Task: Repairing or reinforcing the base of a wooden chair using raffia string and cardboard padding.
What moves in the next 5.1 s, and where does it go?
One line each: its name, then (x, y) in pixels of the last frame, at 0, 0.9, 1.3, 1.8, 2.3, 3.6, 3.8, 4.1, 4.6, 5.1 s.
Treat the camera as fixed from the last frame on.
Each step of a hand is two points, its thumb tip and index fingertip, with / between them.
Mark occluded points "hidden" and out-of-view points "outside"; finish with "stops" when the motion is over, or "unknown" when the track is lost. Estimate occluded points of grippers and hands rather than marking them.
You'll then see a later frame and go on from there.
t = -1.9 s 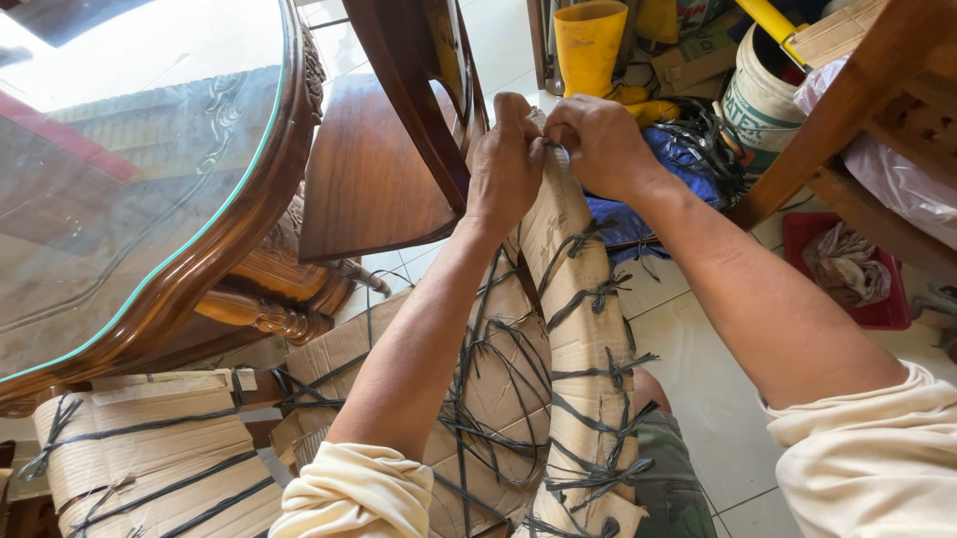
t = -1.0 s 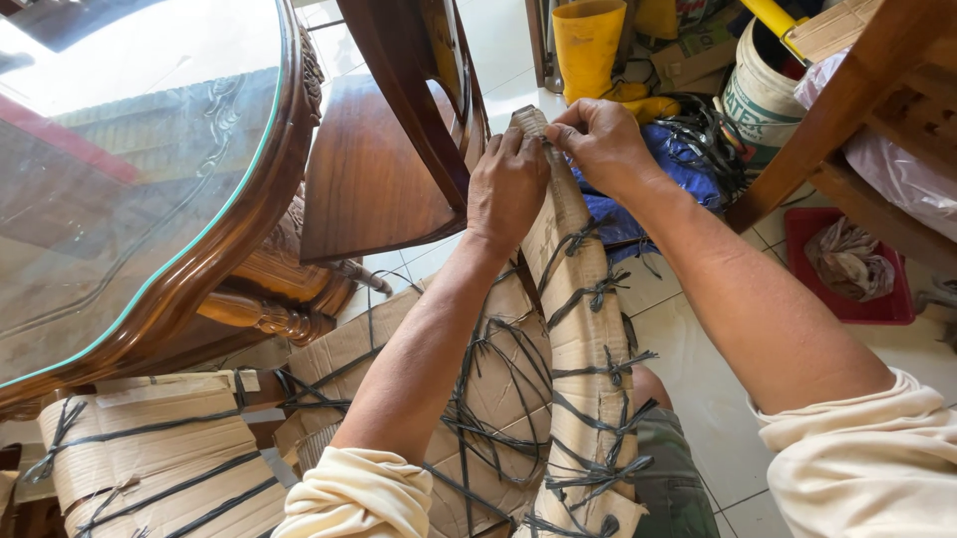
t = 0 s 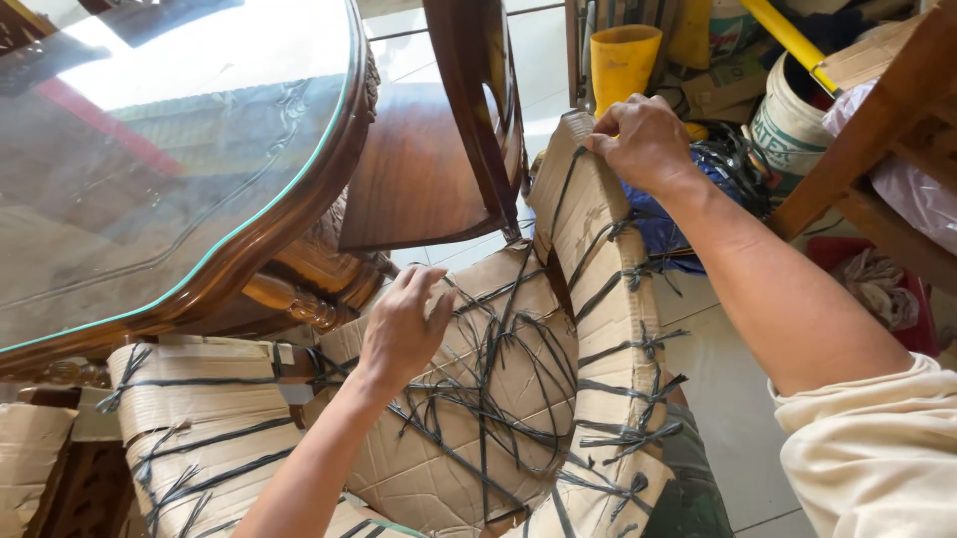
black raffia string: (571, 170) (577, 160) (581, 161) (595, 157) (555, 165) stops
black raffia string: hidden hidden hidden hidden hidden (516, 306) (428, 309) (390, 258) (362, 265) (402, 268)
left hand: (451, 294)/(441, 270) (403, 339)/(389, 314) (404, 339)/(388, 312) (401, 334)/(384, 306) (357, 300)/(340, 288) (396, 294)/(389, 291) (413, 293)/(394, 258) (377, 268)/(403, 281) (398, 275)/(411, 277) (396, 274)/(400, 273)
right hand: (585, 141)/(599, 133) (605, 118)/(616, 115) (613, 113)/(625, 110) (637, 97)/(643, 104) (482, 208)/(488, 204) (482, 266)/(490, 268) (390, 254)/(400, 253) (415, 202)/(421, 202) (383, 275)/(375, 252) (397, 258)/(415, 253)

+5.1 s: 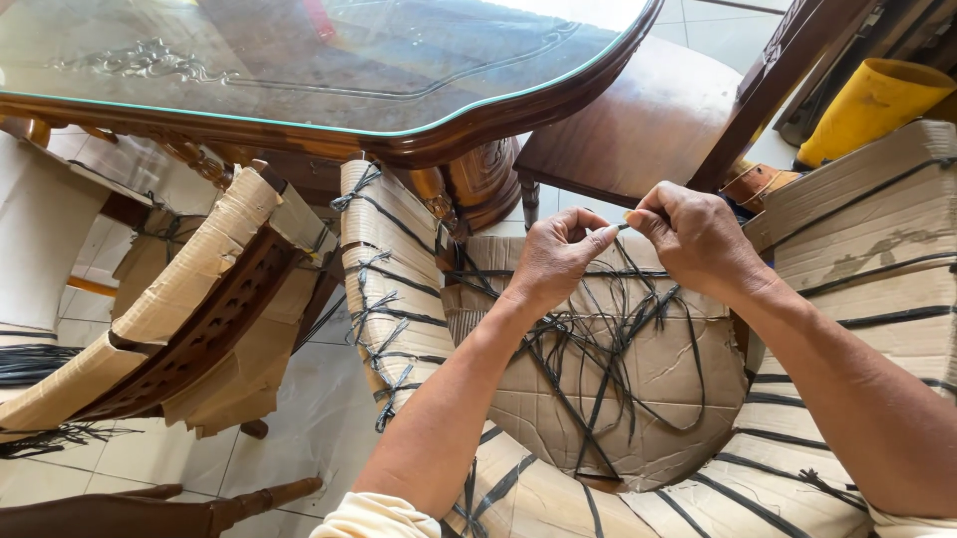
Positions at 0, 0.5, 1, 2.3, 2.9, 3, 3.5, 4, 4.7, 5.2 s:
black raffia string: (622, 227) (620, 225) (628, 222) (606, 211) (569, 224) (576, 225) (728, 218) (676, 311) (712, 276) (849, 232)
left hand: (613, 231)/(609, 232) (610, 228)/(610, 227) (611, 233)/(612, 232) (546, 241)/(540, 249) (557, 235)/(561, 242) (554, 234)/(560, 243) (570, 247)/(568, 251) (663, 307)/(657, 303) (679, 244)/(657, 249) (818, 199)/(808, 214)
right hand: (631, 215)/(642, 218) (628, 221)/(632, 226) (642, 204)/(642, 246) (683, 162)/(673, 194) (587, 211)/(593, 214) (602, 206)/(607, 211) (951, 183)/(927, 186) (753, 342)/(735, 327) (892, 266)/(877, 281) (932, 221)/(909, 234)

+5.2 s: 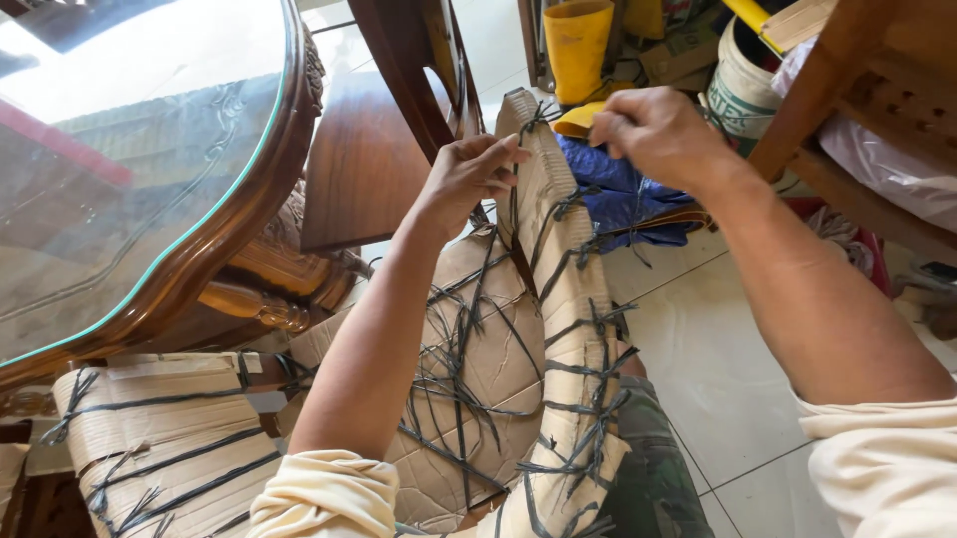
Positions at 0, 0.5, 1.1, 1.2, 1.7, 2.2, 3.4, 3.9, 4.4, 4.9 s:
black raffia string: (556, 158) (548, 137) (554, 130) (554, 129) (537, 135) (536, 146) (552, 154) (553, 128) (549, 122) (541, 128)
left hand: (513, 145)/(523, 158) (555, 145)/(551, 157) (541, 131)/(546, 136) (543, 129)/(546, 135) (537, 125)/(533, 143) (526, 119)/(534, 143) (530, 157)/(523, 166) (553, 133)/(556, 134) (562, 136)/(559, 144) (543, 121)/(528, 108)
right hand: (605, 118)/(601, 136) (549, 113)/(541, 112) (573, 85)/(580, 107) (582, 81)/(584, 103) (550, 136)/(544, 113) (549, 148)/(536, 131) (590, 139)/(592, 147) (579, 107)/(582, 127) (563, 120)/(546, 118) (553, 128)/(553, 130)

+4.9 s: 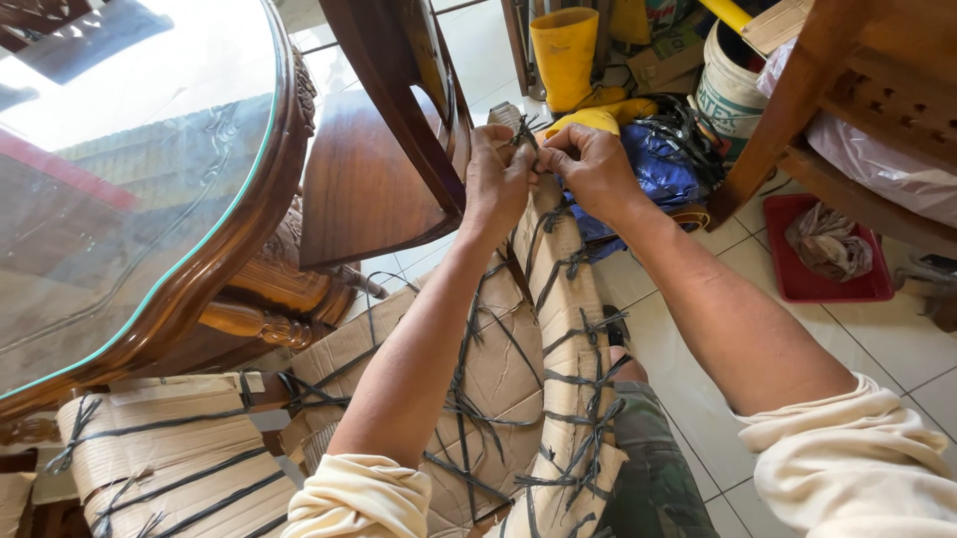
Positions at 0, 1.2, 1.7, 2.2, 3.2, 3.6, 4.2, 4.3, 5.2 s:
black raffia string: (529, 149) (540, 154) (536, 166) (541, 171) (566, 172) stops
left hand: (531, 145)/(515, 133) (535, 170)/(533, 159) (534, 180)/(529, 168) (536, 191)/(524, 173) (384, 338)/(377, 314) (320, 353)/(308, 337) (232, 335)/(219, 327) (246, 331)/(225, 317) (219, 321)/(282, 295)
right hand: (541, 152)/(541, 154) (545, 157)/(542, 163) (540, 161)/(546, 161) (558, 165)/(565, 166) (468, 196)/(443, 204) (517, 263)/(519, 258) (402, 349)/(380, 336) (393, 354)/(370, 338) (343, 362)/(296, 360)

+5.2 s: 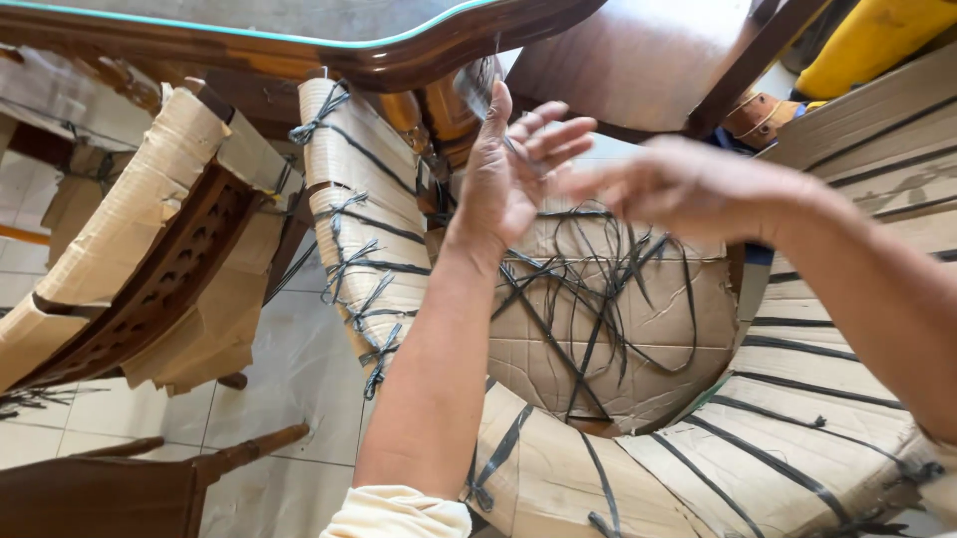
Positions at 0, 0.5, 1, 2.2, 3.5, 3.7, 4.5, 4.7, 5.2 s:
black raffia string: (516, 149) (665, 171) (645, 201) (647, 147) (659, 145) (659, 145) (656, 140) (656, 140) (642, 138)
left hand: (501, 100)/(550, 114) (677, 202)/(676, 208) (652, 169)/(656, 167) (567, 123)/(572, 170) (583, 125)/(576, 187) (580, 127)/(575, 184) (573, 132)/(572, 150) (568, 124)/(568, 154) (512, 102)/(528, 147)
right hand: (614, 218)/(554, 188) (688, 154)/(648, 169) (656, 214)/(641, 240) (733, 142)/(719, 166) (751, 130)/(738, 154) (751, 130)/(738, 153) (750, 130)/(737, 154) (747, 130)/(736, 156) (739, 137)/(727, 162)

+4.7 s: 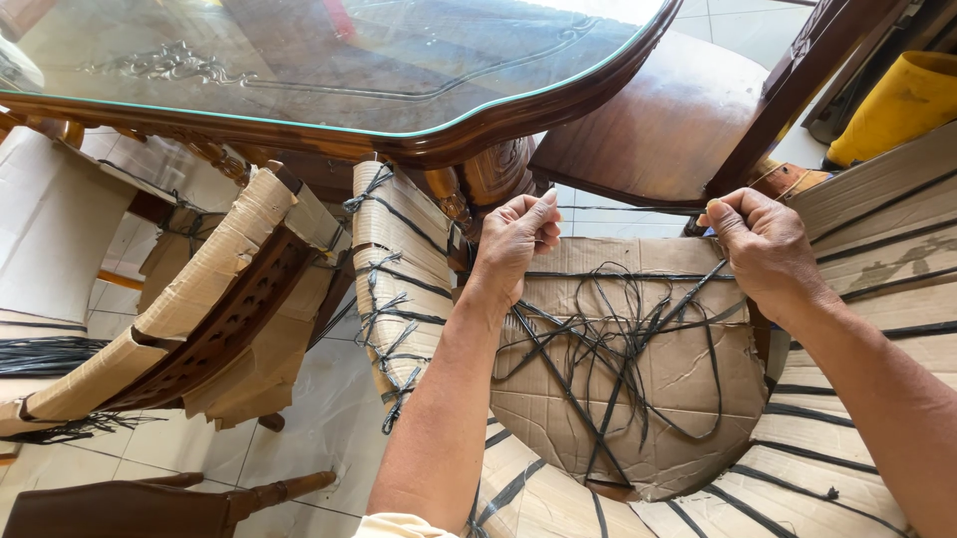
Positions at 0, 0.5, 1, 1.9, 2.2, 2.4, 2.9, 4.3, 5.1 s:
black raffia string: (628, 209) (614, 208) (591, 233) (669, 270) (672, 272) (670, 269) (647, 245) (609, 199) (669, 257)
left hand: (551, 195)/(552, 219) (503, 176)/(514, 213) (430, 176)/(459, 210) (658, 263)/(652, 244) (660, 271)/(644, 276) (658, 272)/(637, 279) (619, 242)/(608, 253) (483, 180)/(496, 202) (654, 253)/(659, 233)
right hand: (709, 204)/(702, 225) (703, 209)/(696, 229) (695, 224)/(700, 238) (644, 281)/(648, 282) (646, 282)/(653, 279) (650, 279)/(656, 279) (676, 247)/(680, 254) (732, 196)/(733, 210) (662, 248)/(669, 258)

